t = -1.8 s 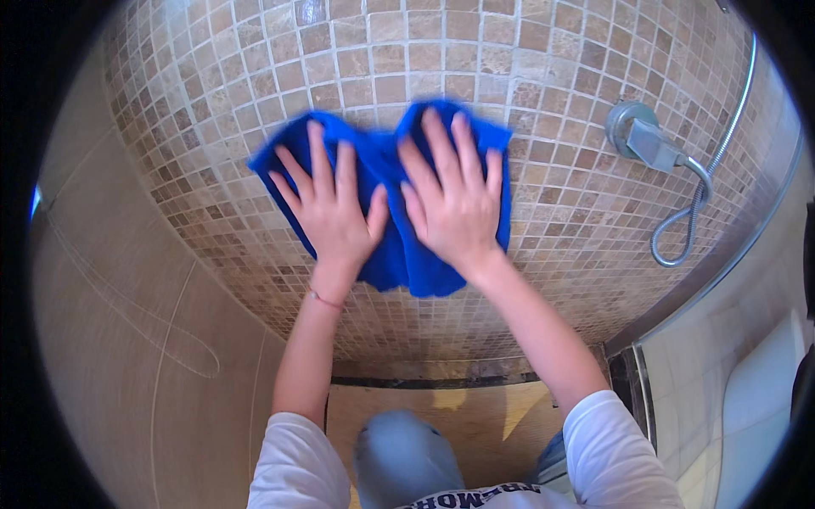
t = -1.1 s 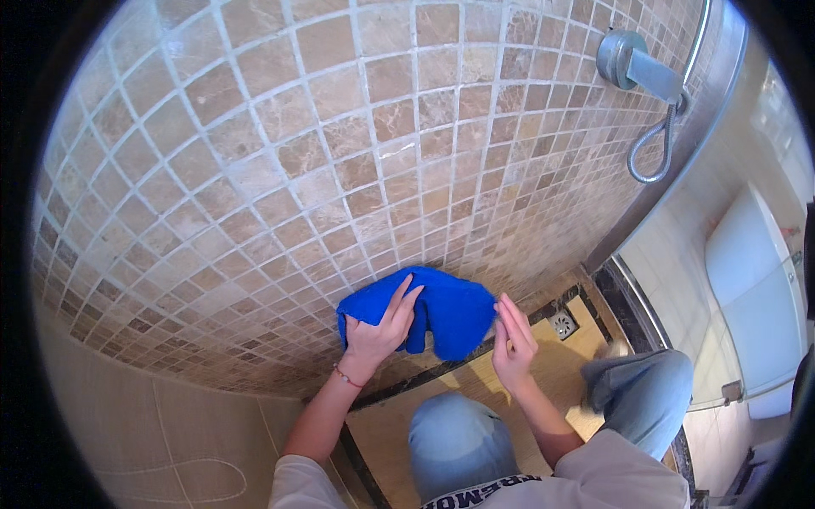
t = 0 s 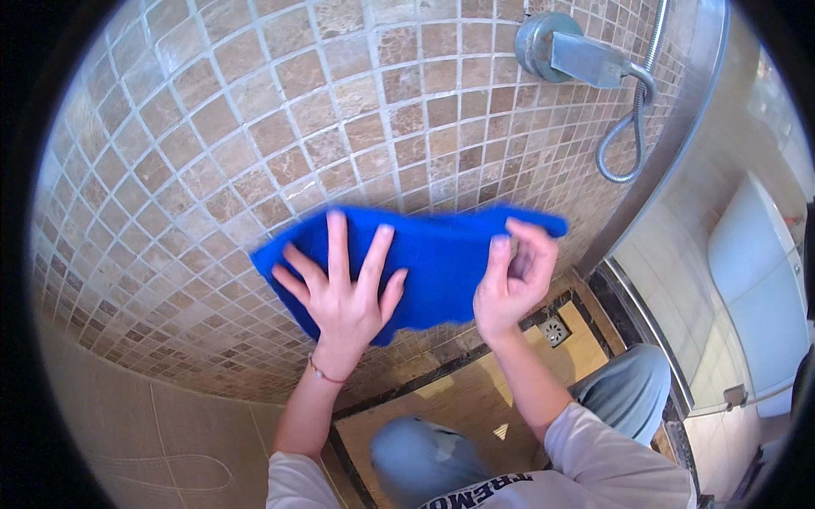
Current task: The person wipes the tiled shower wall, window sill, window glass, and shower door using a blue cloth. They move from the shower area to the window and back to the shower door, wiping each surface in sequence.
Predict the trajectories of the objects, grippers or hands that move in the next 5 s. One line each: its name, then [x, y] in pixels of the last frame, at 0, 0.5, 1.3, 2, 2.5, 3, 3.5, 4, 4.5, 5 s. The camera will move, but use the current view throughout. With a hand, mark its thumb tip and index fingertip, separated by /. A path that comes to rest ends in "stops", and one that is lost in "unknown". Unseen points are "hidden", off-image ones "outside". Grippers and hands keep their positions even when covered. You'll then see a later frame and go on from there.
blue cloth: [414, 263] [453, 316] [478, 293] [410, 312] [296, 278] [350, 336] [281, 335] [234, 211] [358, 221] [198, 53]
left hand: [400, 268]/[381, 227] [430, 341]/[452, 319] [464, 305]/[491, 292] [397, 330]/[384, 321] [279, 289]/[243, 287] [352, 339]/[328, 323] [281, 335]/[255, 330] [237, 210]/[185, 183] [367, 224]/[343, 201] unknown
right hand: [493, 236]/[511, 224] [455, 321]/[468, 303] [493, 290]/[500, 288] [414, 323]/[413, 318] [313, 281]/[303, 268] [371, 342]/[367, 337] [305, 346]/[291, 340] [251, 205]/[246, 159] [378, 217]/[390, 206] unknown

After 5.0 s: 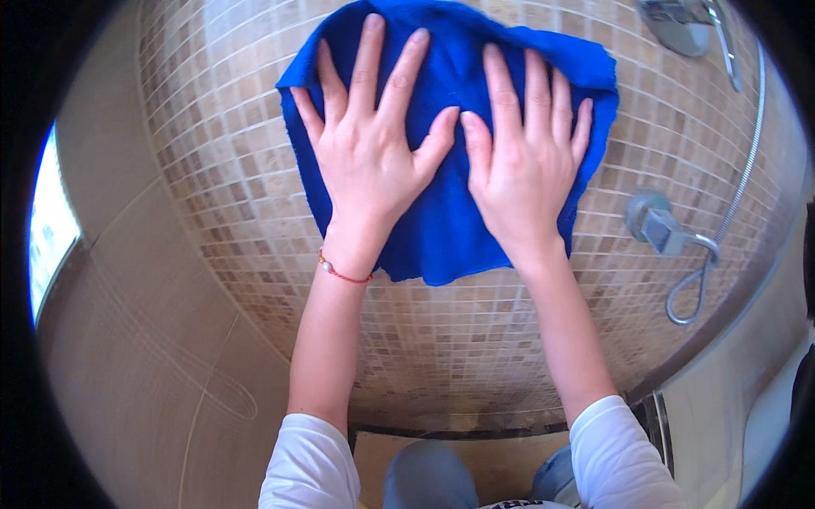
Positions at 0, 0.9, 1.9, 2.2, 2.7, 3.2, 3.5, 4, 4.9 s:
blue cloth: [448, 146] [353, 353] [396, 391] [436, 354] [462, 347] [514, 188] [550, 284] [658, 254] [707, 287]
left hand: [450, 109]/[430, 38] [341, 356]/[309, 350] [396, 399]/[369, 394] [441, 354]/[422, 342] [455, 350]/[446, 336] [500, 184]/[485, 128] [542, 297]/[549, 264] [654, 270]/[667, 235] [702, 295]/[716, 272]
right hand: [470, 112]/[491, 54] [377, 368]/[353, 356] [413, 405]/[397, 396] [450, 355]/[451, 350] [472, 348]/[475, 341] [525, 173]/[533, 123] [557, 286]/[566, 265] [663, 248]/[670, 232] [712, 281]/[723, 267]

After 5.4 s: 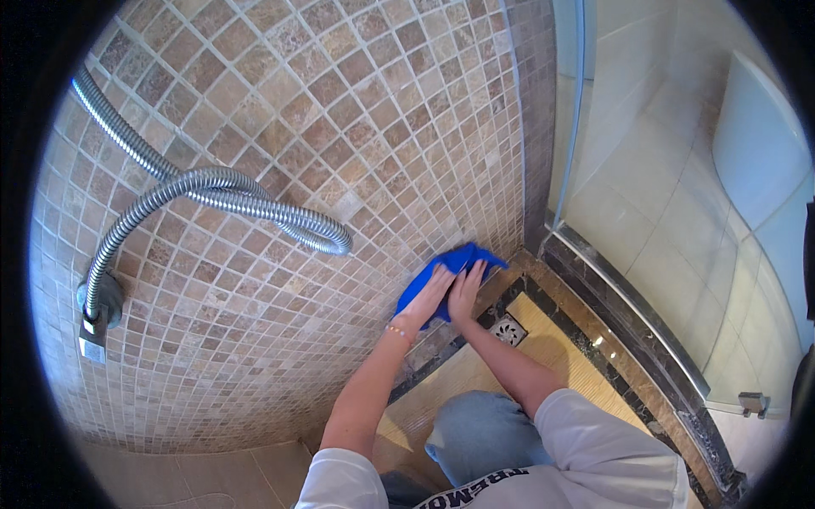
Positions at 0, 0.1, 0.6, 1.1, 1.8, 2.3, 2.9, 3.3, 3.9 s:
blue cloth: [451, 275] [432, 295] [282, 343] [334, 361] [301, 370] [213, 392] outside outside hidden
left hand: [438, 289]/[459, 268] [416, 317]/[432, 294] [281, 357]/[249, 350] [330, 379]/[324, 370] [300, 387]/[285, 378] [217, 394]/[193, 391] unknown
right hand: [461, 270]/[480, 258] [437, 298]/[459, 283] [301, 350]/[287, 343] [362, 358]/[347, 357] [325, 367]/[320, 363] [222, 391]/[200, 389] outside outside unknown

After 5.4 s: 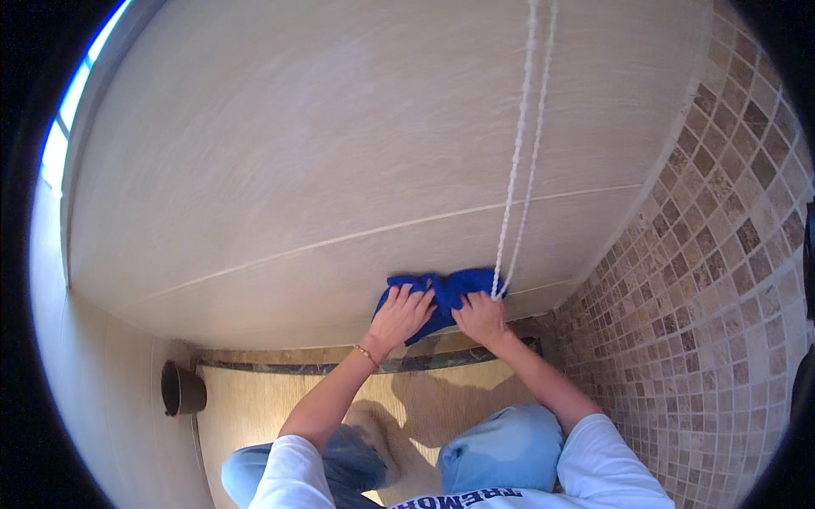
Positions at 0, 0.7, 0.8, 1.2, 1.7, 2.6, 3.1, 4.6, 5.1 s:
blue cloth: [443, 298] [277, 189] [290, 212] [271, 245] [399, 329] [351, 305] [347, 314] [306, 334] [270, 263]
left hand: [433, 313]/[422, 291] [299, 196]/[248, 143] [306, 226]/[273, 177] [309, 261]/[273, 229] [383, 337]/[383, 325] [339, 315]/[333, 305] [342, 330]/[335, 311] [315, 343]/[308, 335] [284, 278]/[264, 256]
right hand: [451, 308]/[455, 294] [290, 195]/[269, 149] [302, 230]/[288, 189] [278, 261]/[260, 241] [431, 337]/[426, 328] [371, 318]/[361, 310] [363, 328]/[358, 323] [321, 347]/[313, 339] [282, 277]/[269, 249]

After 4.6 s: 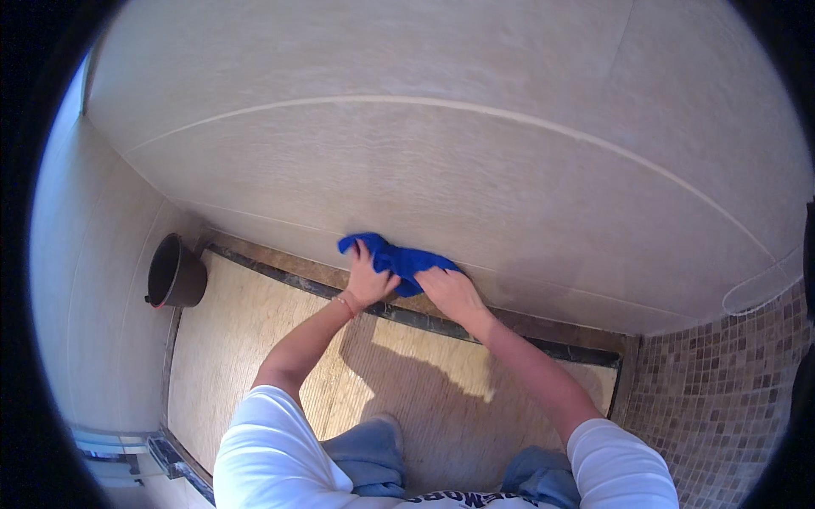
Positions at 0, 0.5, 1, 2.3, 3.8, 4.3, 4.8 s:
blue cloth: [400, 265] [515, 156] [539, 258] [628, 304] hidden hidden hidden
left hand: [400, 279]/[392, 265] [513, 187]/[492, 139] [522, 270]/[525, 238] [612, 305]/[636, 294] unknown
right hand: [426, 290]/[419, 277] [530, 186]/[551, 137] [558, 280]/[562, 267] [628, 304]/[645, 306] unknown

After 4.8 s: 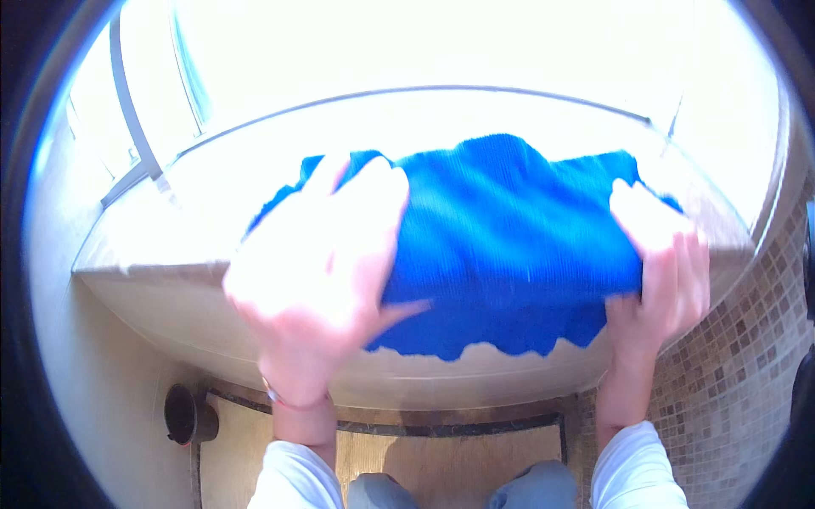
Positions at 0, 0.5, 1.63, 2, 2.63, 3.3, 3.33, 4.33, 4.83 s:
blue cloth: [484, 242] [501, 235] [653, 233] [639, 207] [566, 143] [378, 160] [387, 158] [184, 248] [193, 220]
left hand: [402, 251]/[404, 179] [490, 310]/[441, 221] [665, 246]/[636, 189] [640, 190]/[612, 148] [559, 125]/[554, 101] [358, 168]/[353, 132] [372, 164]/[367, 127] [182, 240]/[184, 223] [192, 212]/[183, 193]
right hand: [599, 245]/[627, 214] [570, 310]/[583, 227] [661, 230]/[667, 193] [643, 174]/[646, 152] [579, 124]/[591, 114] [390, 133]/[404, 103] [404, 132]/[419, 104] [195, 244]/[197, 210] [203, 200]/[203, 178]

